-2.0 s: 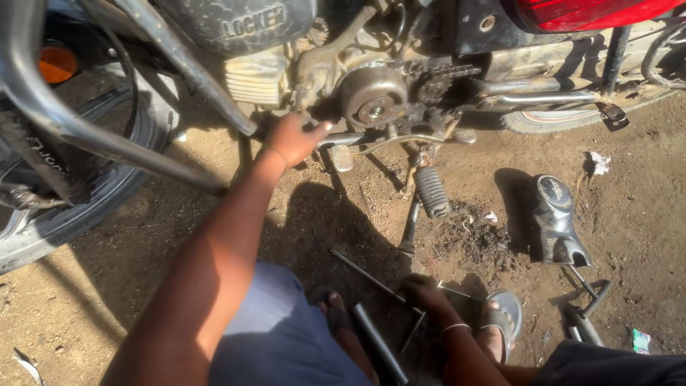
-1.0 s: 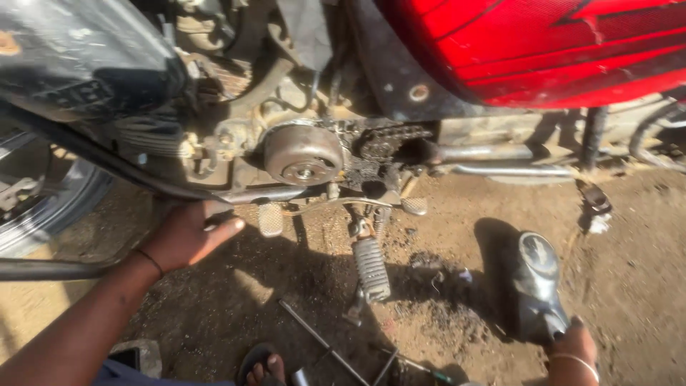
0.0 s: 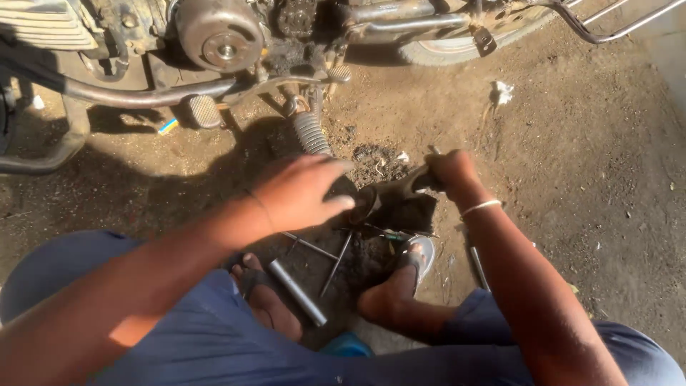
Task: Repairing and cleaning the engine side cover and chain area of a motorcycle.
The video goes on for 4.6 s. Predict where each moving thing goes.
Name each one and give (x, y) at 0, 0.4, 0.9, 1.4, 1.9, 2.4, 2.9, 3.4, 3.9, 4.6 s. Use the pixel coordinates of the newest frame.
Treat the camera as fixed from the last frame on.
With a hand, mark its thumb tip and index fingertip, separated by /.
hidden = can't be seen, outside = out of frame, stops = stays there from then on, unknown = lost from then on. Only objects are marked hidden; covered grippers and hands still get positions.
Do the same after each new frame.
black and silver engine side cover: (394, 207) (379, 200) (362, 186) (358, 189) (363, 188) (367, 185) (359, 189) (366, 188) stops
green-handled screwdriver: (390, 236) (390, 236) (390, 236) (378, 237) (443, 202) (381, 236) (384, 231) (431, 206) (448, 207) (410, 217)
left hand: (352, 191)/(347, 156) (369, 213)/(360, 145) (357, 180)/(337, 163) (353, 197)/(330, 197) (347, 176)/(335, 193) (347, 180)/(338, 192) stops
right hand: (433, 160)/(432, 170) (355, 182)/(346, 175) (438, 173)/(431, 172) (397, 242)/(384, 230) (455, 233)/(445, 222) (389, 256)/(379, 246) (404, 247)/(404, 231) (428, 232)/(426, 226) (443, 221)/(436, 224) (421, 238)/(423, 215)

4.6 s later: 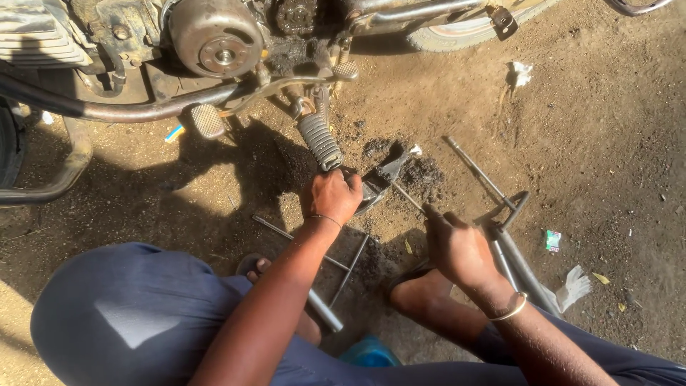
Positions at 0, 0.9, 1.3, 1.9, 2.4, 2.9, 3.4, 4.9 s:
black and silver engine side cover: (377, 182) (373, 187) (377, 189) (375, 190) (379, 190) (375, 187) (373, 189) (403, 207)
green-handled screwdriver: (421, 209) (428, 170) (445, 171) (422, 203) (414, 197) (421, 192) (417, 189) (482, 244)
left hand: (352, 175)/(342, 185) (351, 176)/(342, 188) (351, 184)/(343, 186) (345, 190)/(339, 195) (340, 185)/(334, 191) (338, 185)/(333, 193) (339, 183)/(335, 189) (417, 216)/(396, 211)
right hand: (432, 224)/(433, 201) (446, 167)/(439, 163) (452, 184)/(447, 191) (426, 228)/(434, 200) (420, 232)/(422, 197) (428, 215)/(426, 188) (418, 233)/(404, 219) (503, 267)/(489, 240)

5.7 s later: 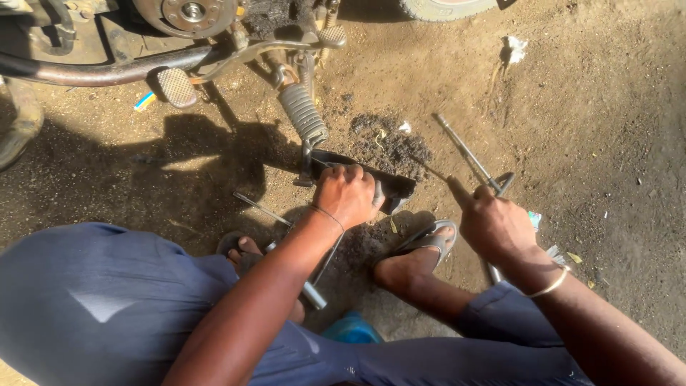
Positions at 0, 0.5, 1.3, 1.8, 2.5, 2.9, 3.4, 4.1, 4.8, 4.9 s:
black and silver engine side cover: (375, 182) (376, 181) (362, 191) (351, 193) (343, 202) (345, 197) (382, 202) (362, 119) (265, 37) (274, 10)
green-handled screwdriver: (447, 180) (438, 174) (401, 191) (398, 189) (383, 172) (380, 164) (466, 177) (454, 165) stops
left hand: (376, 184)/(358, 184) (371, 181)/(357, 190) (364, 216)/(346, 212) (356, 215)/(335, 215) (340, 220)/(325, 226) (341, 219)/(329, 223) (386, 212)/(364, 211) outside/(319, 36) outside outside
right hand: (467, 207)/(447, 183) (462, 193)/(441, 168) (422, 207)/(408, 188) (425, 196)/(403, 184) (404, 172)/(381, 174) (403, 163)/(380, 167) (471, 193)/(465, 184) (417, 188)/(464, 136) outside outside

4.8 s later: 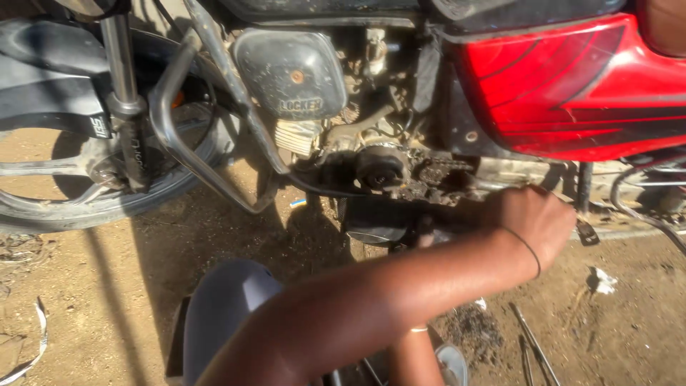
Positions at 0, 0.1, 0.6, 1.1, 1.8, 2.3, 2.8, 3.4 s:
black and silver engine side cover: (418, 220) (428, 209) (415, 191) (401, 178) (403, 183) (404, 185) (410, 187) (386, 188)
steel T-handle socket wrench: (371, 371) (371, 371) (371, 371) (371, 371) (371, 371) (371, 371) (371, 371) (355, 327)
left hand: (541, 228)/(531, 230) (524, 238)/(517, 235) (376, 174)/(350, 189) (373, 174)/(342, 176) (372, 177)/(358, 194) (368, 173)/(352, 183) (370, 167)/(340, 187) (361, 163)/(360, 170)
right hand: (425, 200)/(459, 196) (432, 190)/(450, 186) (430, 178)/(422, 188) (432, 190)/(428, 199) (386, 196)/(401, 180) (380, 191)/(398, 177) (397, 227)/(418, 195) (398, 360)/(397, 352)

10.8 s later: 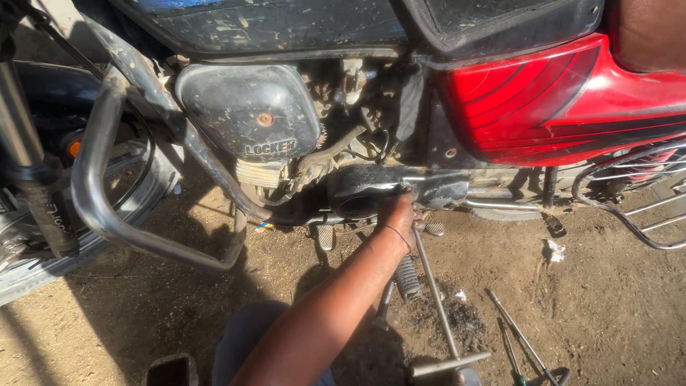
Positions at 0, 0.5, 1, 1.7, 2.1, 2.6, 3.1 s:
steel T-handle socket wrench: (437, 300) (436, 299) (417, 277) hidden hidden (411, 290) (416, 288)
left hand: (416, 194)/(414, 195) (413, 195)/(412, 196) (386, 188)/(382, 196) (347, 186)/(341, 189) (355, 191)/(319, 172) (422, 283)/(416, 273) (426, 279)/(415, 280)

